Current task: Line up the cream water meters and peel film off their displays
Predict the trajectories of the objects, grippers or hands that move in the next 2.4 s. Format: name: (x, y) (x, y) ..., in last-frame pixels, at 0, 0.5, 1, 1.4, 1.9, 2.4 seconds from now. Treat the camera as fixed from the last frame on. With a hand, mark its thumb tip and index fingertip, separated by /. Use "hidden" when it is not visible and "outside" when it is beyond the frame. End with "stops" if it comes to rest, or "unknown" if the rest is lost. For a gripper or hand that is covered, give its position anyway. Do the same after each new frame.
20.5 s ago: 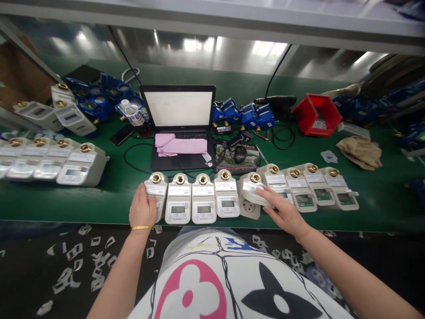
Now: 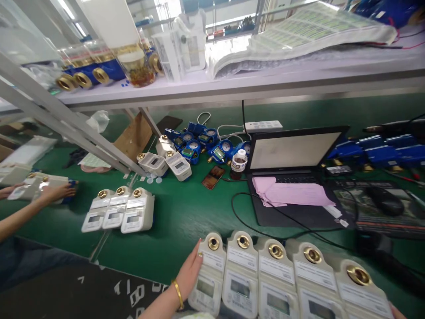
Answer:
cream water meter: (209, 275) (168, 223) (163, 220) (163, 218) (157, 211) (157, 211)
cream water meter: (240, 276) (190, 226) (183, 218) (184, 219) (177, 214) (179, 216)
cream water meter: (276, 284) (211, 237) (204, 226) (205, 226) (201, 219) (201, 219)
cream water meter: (318, 285) (239, 245) (231, 227) (232, 228) (224, 215) (226, 218)
cream water meter: (364, 294) (265, 263) (254, 233) (260, 237) (247, 203) (247, 202)
left hand: (201, 253)/(200, 241) (163, 214)/(167, 207) (161, 223)/(154, 203) (169, 243)/(163, 214) (172, 232)/(158, 209) (178, 233)/(171, 212)

